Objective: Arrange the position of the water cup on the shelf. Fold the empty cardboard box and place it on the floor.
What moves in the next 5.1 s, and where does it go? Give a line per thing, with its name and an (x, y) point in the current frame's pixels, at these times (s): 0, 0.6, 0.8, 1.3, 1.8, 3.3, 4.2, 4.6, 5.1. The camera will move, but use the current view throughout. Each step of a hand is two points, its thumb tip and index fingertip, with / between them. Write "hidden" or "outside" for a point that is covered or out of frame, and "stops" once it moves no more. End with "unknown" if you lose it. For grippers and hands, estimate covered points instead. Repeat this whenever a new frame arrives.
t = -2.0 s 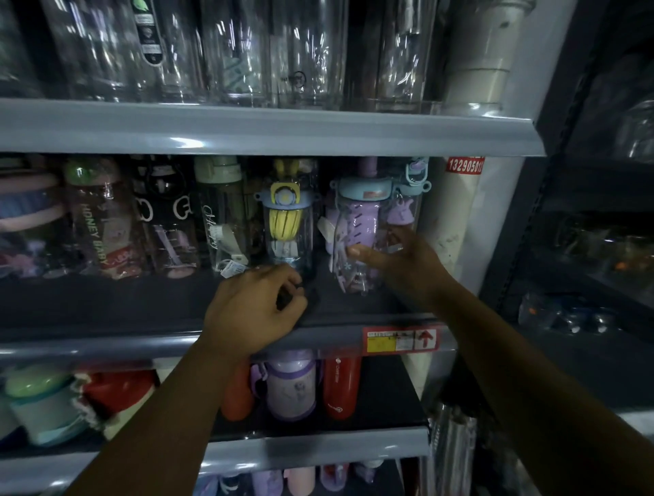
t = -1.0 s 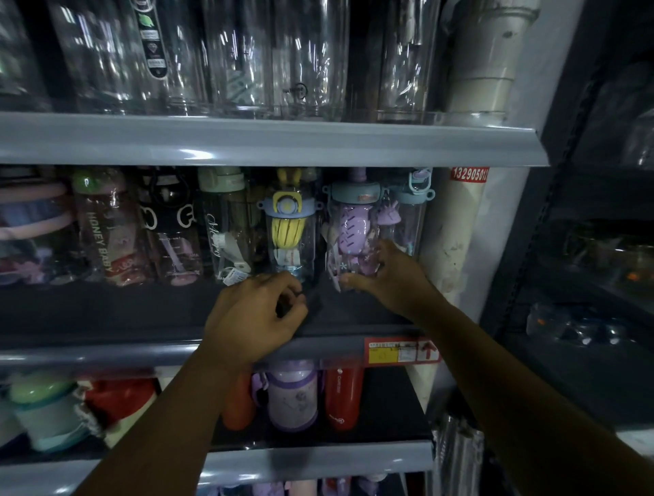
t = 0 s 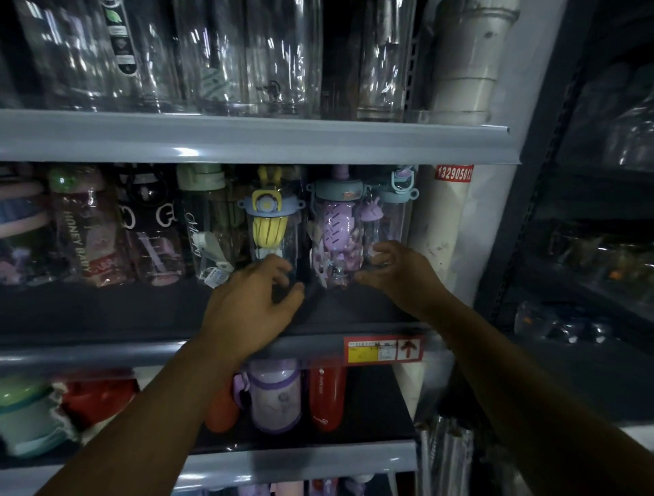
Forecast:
left hand: (302, 286)/(292, 268) (331, 274)/(312, 250) (332, 275)/(313, 249) (340, 277)/(319, 249) (337, 269)/(312, 245) (333, 271)/(320, 261) outside unknown
right hand: (354, 274)/(366, 254) (351, 266)/(355, 249) (352, 265)/(355, 250) (351, 267)/(358, 249) (381, 238)/(403, 220) (386, 266)/(391, 270) outside unknown

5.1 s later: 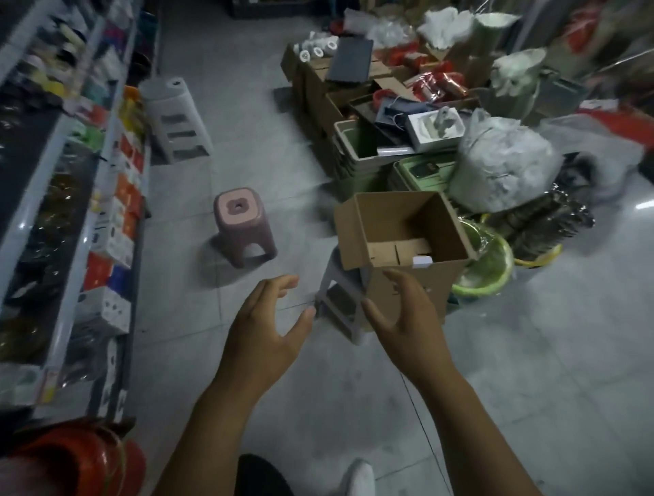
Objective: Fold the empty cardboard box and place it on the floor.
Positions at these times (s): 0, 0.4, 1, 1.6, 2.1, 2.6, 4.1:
white cardboard box with brown interior: (403, 251) (403, 251) (403, 251) (394, 251) (401, 245) (399, 310) outside
left hand: (311, 312)/(300, 281) (351, 203)/(352, 184) (396, 182)/(401, 174) (380, 201)/(383, 201) (380, 187)/(390, 190) (407, 224)/(421, 227) (366, 448)/(382, 457)
right hand: (363, 301)/(378, 274) (392, 212)/(417, 202) (415, 229)/(442, 240) (400, 259)/(417, 271) (405, 264)/(405, 260) (354, 333)/(350, 320) outside

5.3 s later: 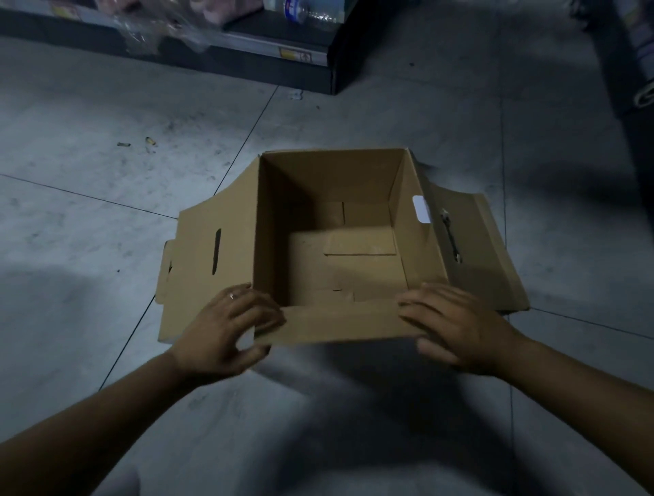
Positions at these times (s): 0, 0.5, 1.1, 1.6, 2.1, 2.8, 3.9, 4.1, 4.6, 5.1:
white cardboard box with brown interior: (342, 251) (343, 236) (337, 226) (338, 230) (336, 224) (338, 235) (344, 239) (341, 237) (339, 234) (324, 227)
left hand: (276, 341)/(284, 314) (298, 275)/(290, 255) (311, 267)/(310, 258) (279, 145)/(263, 141) (277, 129)/(272, 121) (296, 225)/(292, 186) (308, 229)/(291, 197) (307, 232)/(290, 202) (309, 235)/(290, 201) (286, 259)/(283, 230)
right hand: (412, 338)/(401, 311) (387, 258)/(386, 245) (366, 257)/(372, 263) (346, 255)/(345, 257) (344, 262)/(343, 262) (357, 265)/(355, 265) (470, 289)/(467, 298) (492, 285)/(497, 284) (553, 230)/(563, 228) (375, 253)/(364, 215)

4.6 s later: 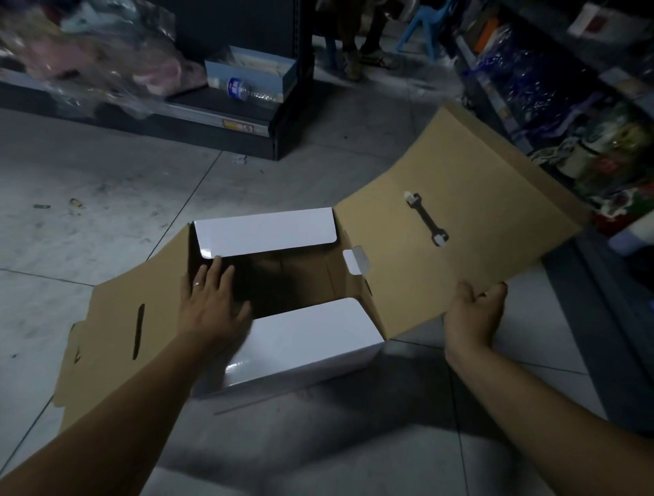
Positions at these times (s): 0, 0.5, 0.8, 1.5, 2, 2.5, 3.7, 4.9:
white cardboard box with brown interior: (281, 299) (264, 294) (274, 293) (276, 290) (269, 283) (285, 270) (284, 275) hidden
left hand: (250, 300)/(231, 266) (225, 329)/(222, 297) (145, 341)/(141, 333) (110, 404)/(119, 421) outside (298, 309)/(301, 268) (240, 281)/(224, 293) unknown
right hand: (467, 285)/(475, 283) (316, 318)/(303, 281) (272, 363)/(261, 315) (215, 383)/(203, 359) (202, 356)/(201, 344) (320, 320)/(332, 299) (327, 272)/(366, 264) unknown

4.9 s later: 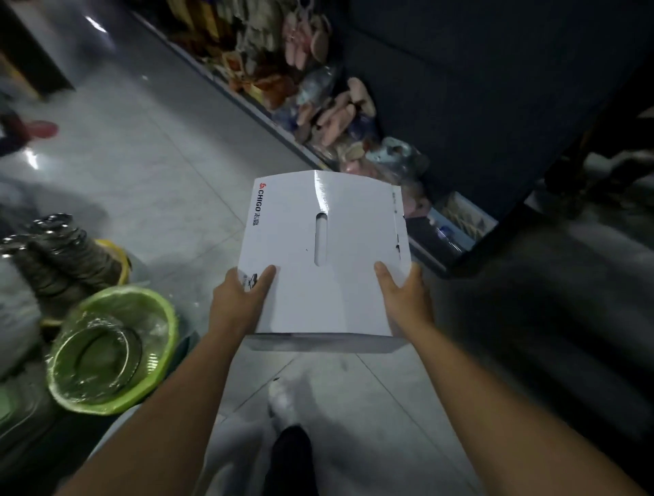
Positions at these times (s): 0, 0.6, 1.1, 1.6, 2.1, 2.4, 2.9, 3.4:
white cardboard box with brown interior: (324, 258) (198, 116) (139, 36) outside outside outside (86, 26) (121, 72)
left hand: (270, 266)/(249, 277) (160, 121)/(151, 143) (110, 42)/(108, 63) outside/(64, 9) outside outside (75, 33)/(74, 35) (113, 78)/(110, 86)
right hand: (378, 262)/(403, 264) (231, 101)/(255, 111) (164, 18)/(187, 29) outside outside outside (101, 23)/(108, 23) (133, 69)/(138, 69)

